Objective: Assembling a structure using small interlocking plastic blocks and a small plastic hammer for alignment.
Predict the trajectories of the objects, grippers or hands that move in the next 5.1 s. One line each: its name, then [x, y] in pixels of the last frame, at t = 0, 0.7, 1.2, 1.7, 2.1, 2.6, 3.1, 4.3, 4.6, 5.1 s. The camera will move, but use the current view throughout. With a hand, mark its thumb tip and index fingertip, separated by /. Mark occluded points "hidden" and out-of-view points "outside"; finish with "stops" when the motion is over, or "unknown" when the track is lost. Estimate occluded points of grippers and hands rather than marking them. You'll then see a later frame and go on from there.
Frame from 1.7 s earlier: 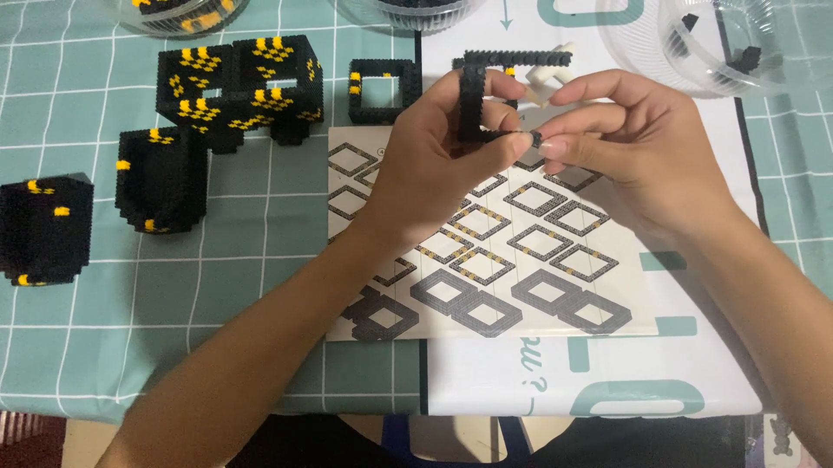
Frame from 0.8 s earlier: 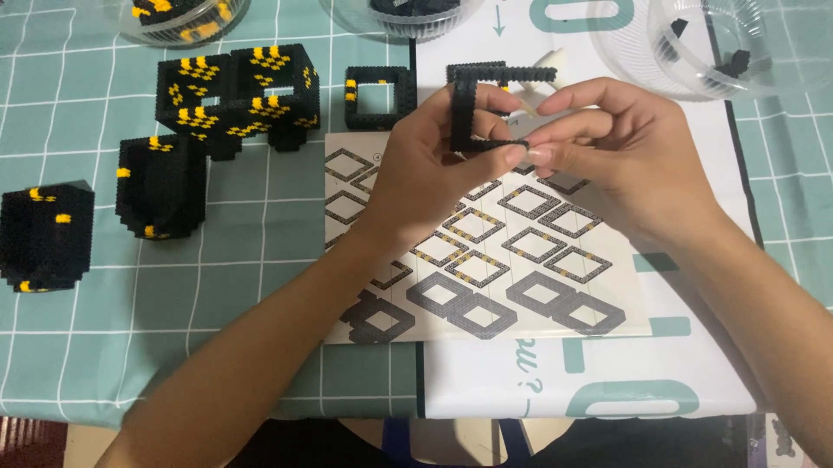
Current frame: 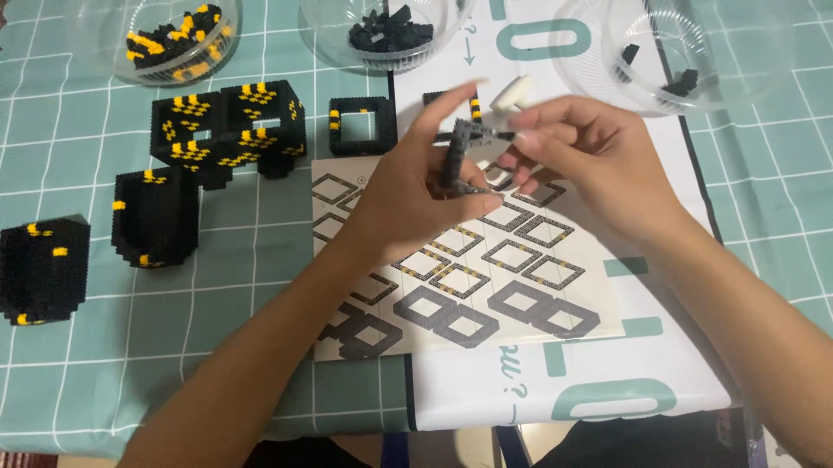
black U-shaped block frame: [466, 156] [468, 195] [474, 190] [483, 188] [483, 191] [483, 211] stops
short black block strip: hidden hidden hidden hidden [669, 22] [506, 133] [496, 166] [497, 180] stops
left hand: [496, 202]/[477, 87] [488, 245]/[489, 154] [489, 243]/[489, 149] [491, 243]/[497, 157] [492, 247]/[498, 159] [502, 178]/[481, 89] [493, 172]/[500, 146] [492, 193]/[498, 158] [486, 191]/[498, 157] [505, 205]/[488, 171]
right hand: [523, 140]/[511, 128] [517, 158]/[511, 152] [682, 18]/[694, 16] [654, 66]/[639, 65] [676, 35]/[675, 25] [518, 141]/[511, 118] [500, 175]/[500, 127] [509, 186]/[486, 134] [505, 184]/[484, 155] [494, 196]/[525, 211]

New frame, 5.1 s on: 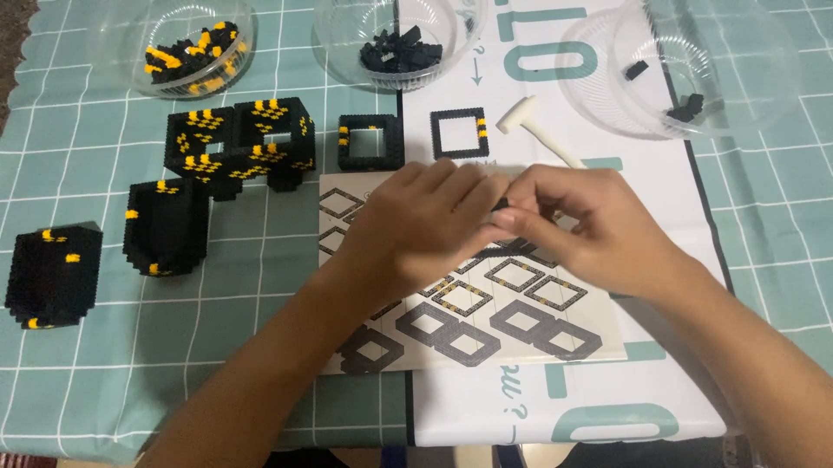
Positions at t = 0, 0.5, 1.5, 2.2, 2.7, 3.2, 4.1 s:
short black block strip: [501, 205] [497, 233] [493, 227] [496, 214] [485, 201] [474, 187] [434, 136]
left hand: [509, 227]/[492, 194] [512, 250]/[487, 213] [492, 238]/[480, 214] [501, 218]/[476, 213] [482, 208]/[482, 218] [487, 196]/[477, 193] [428, 143]/[449, 133]
right hand: [498, 219]/[528, 235] [502, 226]/[512, 251] [501, 236]/[503, 253] [509, 225]/[500, 223] [505, 221]/[496, 225] [564, 153]/[561, 149] [576, 93]/[576, 109]

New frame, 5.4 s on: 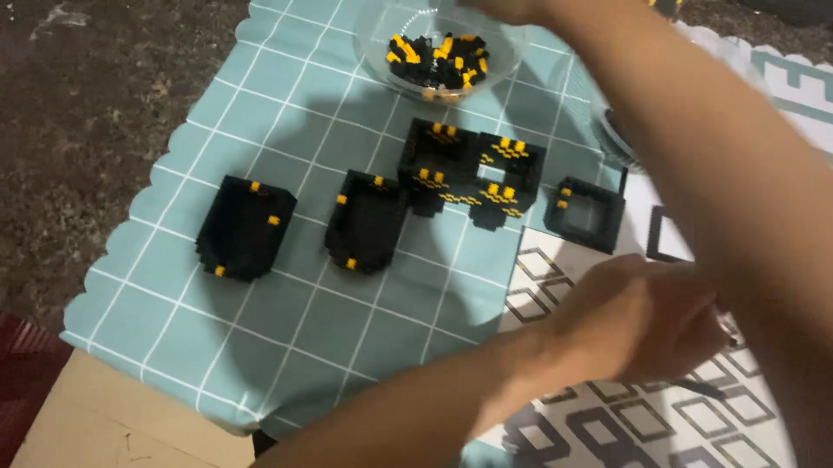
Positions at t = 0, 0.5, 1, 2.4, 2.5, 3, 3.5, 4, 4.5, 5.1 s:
short black block strip: hidden hidden [734, 289] [821, 291] [826, 298] [831, 311] [824, 308] [806, 308] stops
tiny black block: hidden hidden hidden [810, 302] [808, 303] [799, 309] [806, 302] [793, 303] [812, 312] [807, 311]
left hand: [708, 317]/[696, 322] [671, 302]/[668, 299] [725, 299]/[751, 301] [817, 307]/[811, 288] [819, 307]/[820, 294] [823, 312]/[825, 295] [812, 316]/[824, 297] [816, 323]/[821, 306] [812, 325]/[816, 306] [808, 319]/[806, 302]

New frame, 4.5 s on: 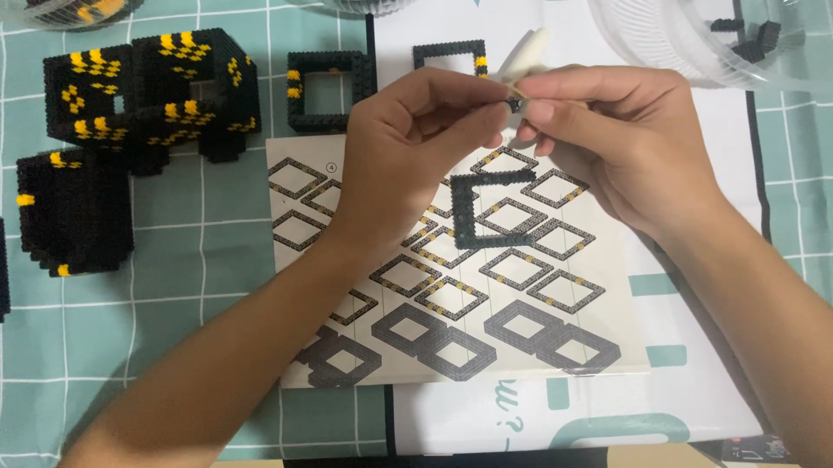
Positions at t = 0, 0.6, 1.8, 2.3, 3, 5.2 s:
left hand: [502, 121]/[503, 95] [495, 115]/[496, 94] [493, 119]/[477, 101] [493, 124]/[471, 106] [489, 123]/[465, 104] [421, 130]/[371, 128]

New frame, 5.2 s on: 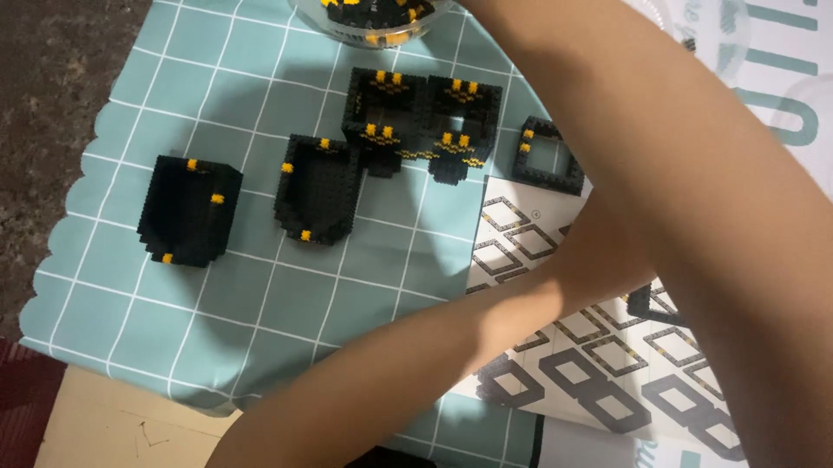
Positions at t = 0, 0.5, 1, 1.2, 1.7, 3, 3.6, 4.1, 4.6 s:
short black block strip: hidden hidden hidden hidden [751, 225] [741, 227] [737, 229] stops
tiny yellow block: hidden hidden hidden [812, 202] [780, 209] [735, 226] stops
left hand: [675, 220]/[639, 208] [690, 224]/[677, 207] [717, 208]/[736, 197] [728, 216]/[745, 204] [760, 237]/[761, 211] [754, 235]/[751, 213] [747, 236]/[747, 214] stops

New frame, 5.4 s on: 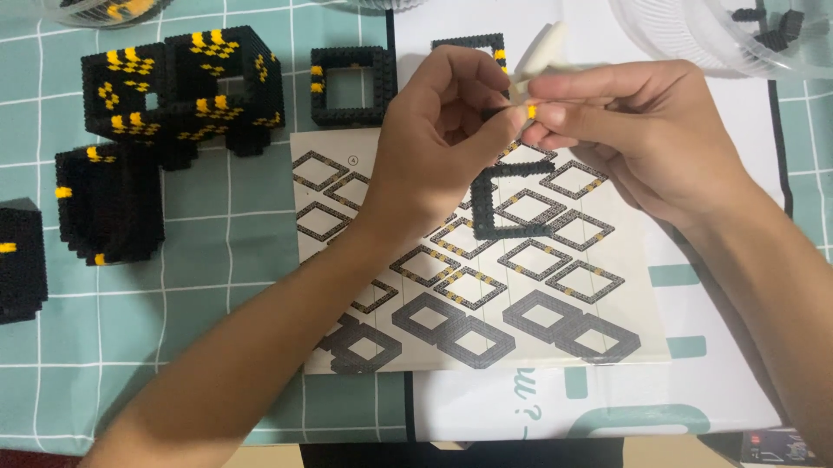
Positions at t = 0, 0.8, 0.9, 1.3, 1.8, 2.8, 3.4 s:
short black block strip: [501, 112] [498, 101] [506, 106] [544, 117] [537, 126] [523, 135] [513, 128]
tiny yellow block: [531, 112] [532, 98] [536, 103] [553, 88] [540, 96] [529, 103] [514, 105]
left hand: [516, 117]/[505, 89] [513, 107]/[501, 85] [523, 118]/[509, 89] [534, 138]/[544, 105] [533, 129]/[516, 86] [524, 122]/[510, 76] [512, 117]/[501, 79]
right hand: [542, 121]/[531, 87] [546, 119]/[532, 65] [546, 115]/[538, 58] [565, 91]/[552, 52] [553, 106]/[542, 58] [546, 108]/[535, 56] [541, 106]/[524, 63]

